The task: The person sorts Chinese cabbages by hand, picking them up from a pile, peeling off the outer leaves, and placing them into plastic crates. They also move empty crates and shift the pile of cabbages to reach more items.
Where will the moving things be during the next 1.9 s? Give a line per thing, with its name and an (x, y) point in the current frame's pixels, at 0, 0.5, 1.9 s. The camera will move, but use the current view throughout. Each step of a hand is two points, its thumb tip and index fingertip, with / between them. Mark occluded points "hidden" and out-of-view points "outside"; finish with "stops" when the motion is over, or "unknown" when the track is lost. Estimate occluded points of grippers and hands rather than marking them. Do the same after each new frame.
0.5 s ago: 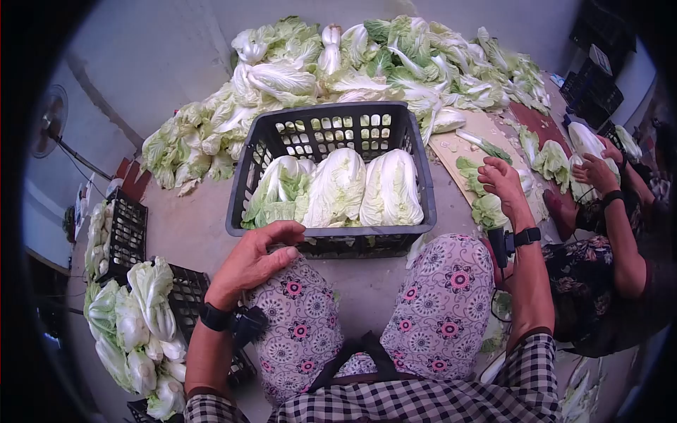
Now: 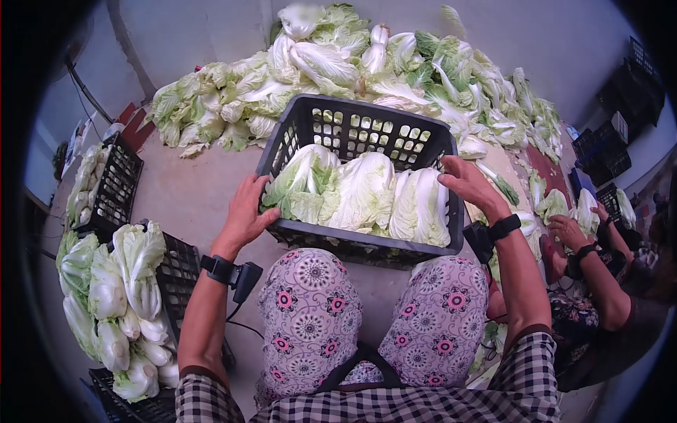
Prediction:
pale Chinese cabbage: (419, 206) (417, 207) (436, 124)
right hand: (441, 178)/(444, 161) (408, 168)/(422, 167) (462, 123)/(483, 52)

